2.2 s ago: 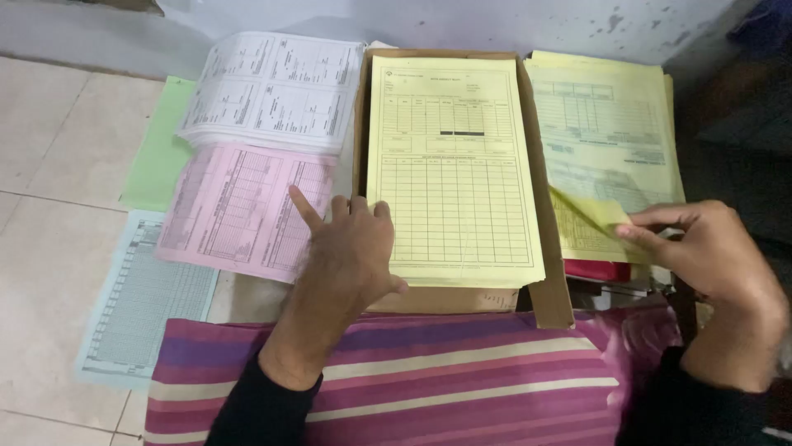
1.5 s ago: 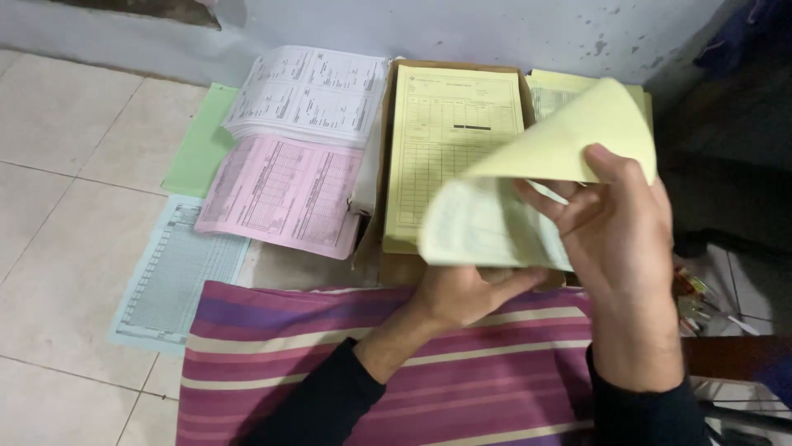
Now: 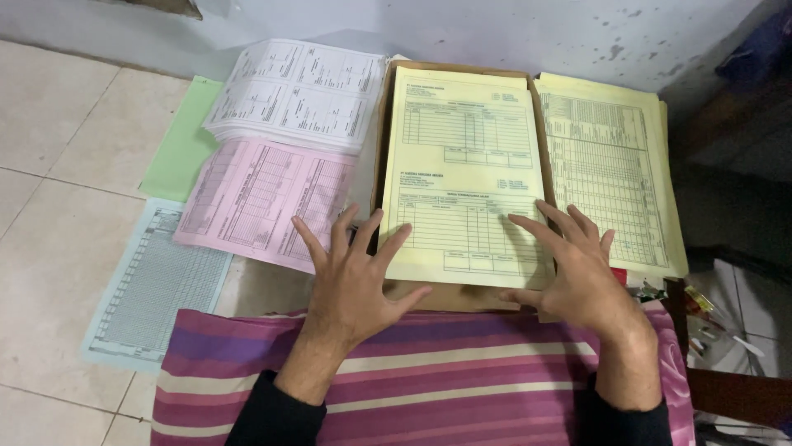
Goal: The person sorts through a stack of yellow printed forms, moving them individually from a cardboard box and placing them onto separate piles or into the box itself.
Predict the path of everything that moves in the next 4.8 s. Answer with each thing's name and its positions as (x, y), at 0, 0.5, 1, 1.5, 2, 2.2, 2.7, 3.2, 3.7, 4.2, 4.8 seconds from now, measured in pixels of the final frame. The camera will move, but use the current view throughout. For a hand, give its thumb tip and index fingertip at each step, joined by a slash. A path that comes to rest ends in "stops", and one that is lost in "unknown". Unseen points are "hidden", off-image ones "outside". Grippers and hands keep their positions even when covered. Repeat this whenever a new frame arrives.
pale yellow form with dense grid: (603, 173) (606, 178) (607, 174) (607, 173) (560, 185) (516, 204) (486, 221) (468, 244) (467, 214) (464, 212) (462, 169)
left hand: (431, 291)/(409, 230) (420, 271)/(401, 233) (420, 271)/(399, 234) (418, 272)/(400, 234) (428, 274)/(395, 218) (431, 280)/(382, 200) (377, 267)/(404, 211) (379, 259)/(397, 211) (394, 280)/(398, 213) (418, 276)/(393, 211) (430, 280)/(401, 236)
right hand: (504, 302)/(508, 219) (565, 273)/(566, 218) (593, 229)/(609, 218) (621, 223)/(630, 221) (535, 254)/(526, 226) (461, 293)/(445, 267) (446, 328)/(419, 315) (442, 346)/(411, 336) (437, 336)/(424, 284) (503, 335)/(494, 244) (500, 282)/(516, 222)

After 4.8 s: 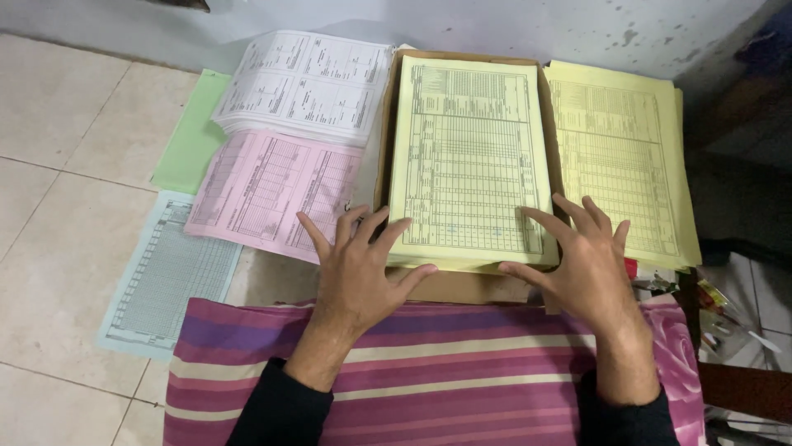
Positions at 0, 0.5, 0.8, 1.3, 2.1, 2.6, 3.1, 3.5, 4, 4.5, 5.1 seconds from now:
yellow form with dense grid: (615, 159) (615, 159) (620, 159) (611, 176) (514, 179) (503, 178) (473, 156) stops
left hand: (437, 270)/(408, 225) (423, 258)/(407, 220) (422, 260)/(407, 221) (423, 259)/(406, 221) (414, 260)/(402, 202) (411, 272)/(413, 213) (421, 257)/(412, 221) stops
right hand: (508, 272)/(525, 211) (595, 250)/(594, 193) (585, 257)/(578, 216) (668, 206)/(664, 193) (475, 276)/(459, 250) (527, 303)/(533, 219) (512, 274)/(524, 216) (566, 228)/(578, 197) (572, 235)/(587, 191) (704, 221)/(709, 179) (608, 241)/(596, 214)

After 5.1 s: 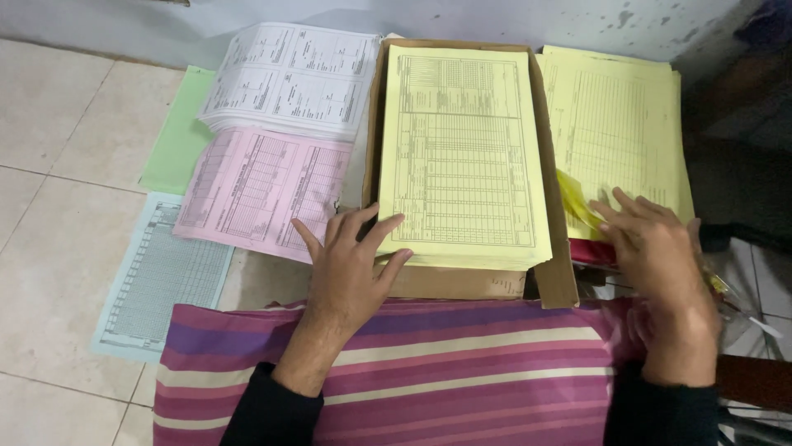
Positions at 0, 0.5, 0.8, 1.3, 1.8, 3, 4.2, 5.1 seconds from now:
yellow form with ruled columns: (613, 142) (558, 128) (487, 150) (455, 151) (464, 148) (423, 74) stops
yellow form with black bar: hidden (616, 142) (616, 142) (616, 142) (616, 142) (630, 201) (481, 207) (462, 178)
left hand: (408, 254)/(401, 219) (410, 254)/(391, 206) (432, 273)/(392, 186) (430, 273)/(402, 210) (412, 256)/(399, 216) (419, 264)/(400, 217) (481, 315)/(490, 294) (427, 256)/(395, 212)
right hand: (605, 231)/(592, 204) (616, 201)/(598, 174) (488, 249)/(462, 220) (455, 291)/(471, 216) (486, 260)/(503, 213) (650, 212)/(662, 263) (596, 176)/(575, 158) (504, 309)/(518, 197)

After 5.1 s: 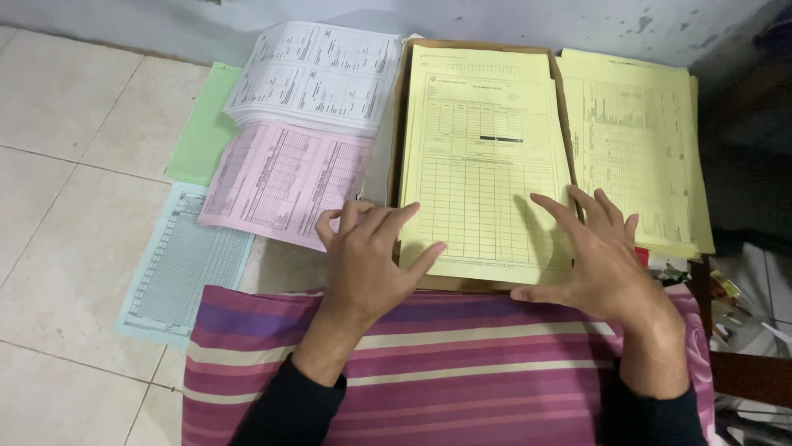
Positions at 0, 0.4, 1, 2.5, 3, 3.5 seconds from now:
yellow form with black bar: (486, 171) (477, 154) (477, 151) (470, 152) (470, 152) hidden
yellow form with round logo: (632, 149) (632, 149) (632, 149) (630, 144) (553, 131) (482, 167)
left hand: (445, 249)/(414, 206) (437, 274)/(422, 217) (419, 236)/(414, 207) (417, 242)/(419, 213) (422, 243)/(416, 205) (455, 270)/(424, 198)
right hand: (517, 304)/(534, 195) (515, 268)/(533, 192) (525, 247)/(548, 196) (641, 244)/(632, 193) (597, 198)/(585, 177) (485, 260)/(498, 214)

